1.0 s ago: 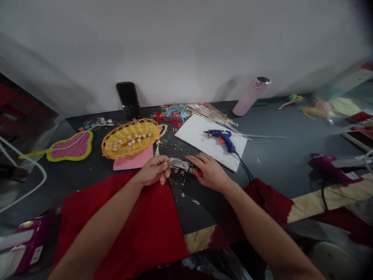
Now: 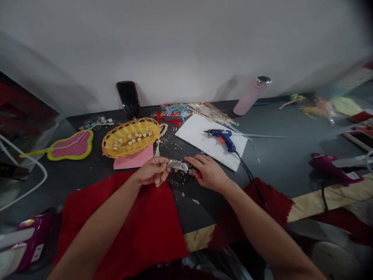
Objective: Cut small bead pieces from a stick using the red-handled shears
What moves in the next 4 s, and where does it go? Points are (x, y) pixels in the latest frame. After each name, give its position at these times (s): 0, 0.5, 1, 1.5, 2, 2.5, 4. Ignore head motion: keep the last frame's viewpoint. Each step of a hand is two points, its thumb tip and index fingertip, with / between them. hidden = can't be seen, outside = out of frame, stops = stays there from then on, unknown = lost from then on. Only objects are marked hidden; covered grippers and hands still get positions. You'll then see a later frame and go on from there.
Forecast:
left hand: (167, 166)/(168, 170) (169, 160)/(171, 162) stops

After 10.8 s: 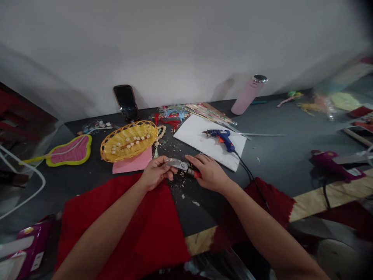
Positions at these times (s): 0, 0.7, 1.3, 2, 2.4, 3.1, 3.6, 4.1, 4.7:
red-handled shears: (188, 169) (187, 170) (188, 169) (186, 169) (187, 171) (191, 169) (204, 159) stops
thin wooden stick: (167, 163) (166, 164) (166, 164) (165, 163) (166, 168) (155, 166) (168, 176) (171, 176) (171, 173)
left hand: (172, 165)/(169, 166) (169, 168)/(170, 168) (170, 166)/(167, 168) (168, 167)/(167, 168) (167, 170)/(168, 173) (156, 168)/(156, 172) (168, 179)/(168, 180) (171, 179)/(172, 175) (169, 178)/(168, 167)
right hand: (198, 174)/(186, 156) (195, 174)/(185, 161) (197, 173)/(186, 157) (195, 173)/(185, 159) (195, 176)/(184, 162) (200, 170)/(189, 154) (198, 163)/(203, 148) (197, 166)/(198, 156) (179, 176)/(180, 180)

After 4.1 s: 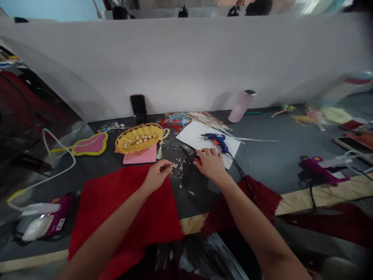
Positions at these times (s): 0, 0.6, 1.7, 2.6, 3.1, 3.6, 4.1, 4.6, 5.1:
red-handled shears: (198, 157) (198, 155) (198, 155) (195, 153) (194, 150) (193, 147) (179, 158) (177, 161) (176, 162)
thin wooden stick: (171, 166) (172, 163) (174, 168) (170, 164) (167, 161) (161, 155) (158, 153) stops
left hand: (172, 168)/(173, 165) (170, 167)/(170, 158) (172, 171)/(173, 170) (169, 167)/(170, 169) (166, 162)/(167, 165) (161, 156)/(163, 158) (159, 156)/(160, 156) (161, 157)/(163, 159) (161, 157)/(162, 159)
right hand: (194, 160)/(196, 152) (178, 165)/(179, 169) (178, 169)/(176, 171) (194, 158)/(196, 155) (195, 153)/(198, 155) (193, 160)/(190, 156) (190, 170)/(183, 166) (186, 169)/(181, 168) (186, 171)/(180, 169)

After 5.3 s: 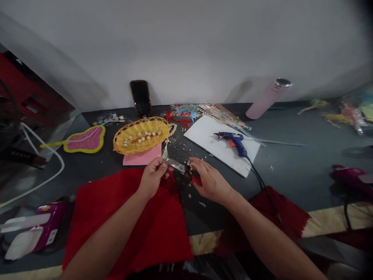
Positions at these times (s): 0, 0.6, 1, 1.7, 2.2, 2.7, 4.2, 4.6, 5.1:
red-handled shears: (187, 171) (189, 175) (189, 176) (190, 174) (191, 174) (190, 175) (205, 158) (206, 158) (219, 155)
thin wooden stick: (165, 161) (167, 167) (168, 169) (166, 165) (167, 165) (167, 165) (173, 167) stops
left hand: (169, 164)/(168, 167) (170, 169)/(167, 171) (171, 172)/(168, 174) (171, 167)/(170, 168) (172, 168)/(170, 172) (171, 168)/(169, 172) (174, 168)/(175, 171) stops
right hand: (197, 180)/(188, 165) (199, 181)/(186, 166) (199, 181)/(185, 166) (199, 179)/(186, 163) (200, 180)/(187, 163) (198, 181)/(186, 166) (202, 164)/(206, 149) (203, 164)/(208, 150) (214, 160)/(220, 149)

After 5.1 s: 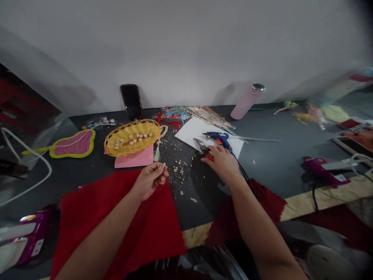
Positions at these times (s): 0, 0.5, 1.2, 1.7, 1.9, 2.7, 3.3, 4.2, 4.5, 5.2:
thin wooden stick: (164, 165) (163, 163) (161, 160) (160, 160) (163, 161) (174, 169) (176, 173) (171, 169) (169, 167) (172, 170)
left hand: (164, 167)/(165, 169) (163, 164)/(166, 165) (159, 160)/(164, 162) (159, 160)/(163, 162) (162, 162)/(164, 163) (172, 173)/(174, 165) (174, 176)/(176, 172) (171, 171)/(170, 172) (169, 170)/(169, 167) (172, 173)/(173, 167)
right hand: (203, 158)/(208, 147) (182, 140)/(177, 136) (159, 113)/(159, 114) (162, 127)/(160, 127) (176, 157)/(170, 159) (182, 172)/(175, 164) (180, 174)/(176, 174) (193, 163)/(188, 160) (189, 166)/(183, 164) (185, 164)/(184, 165)

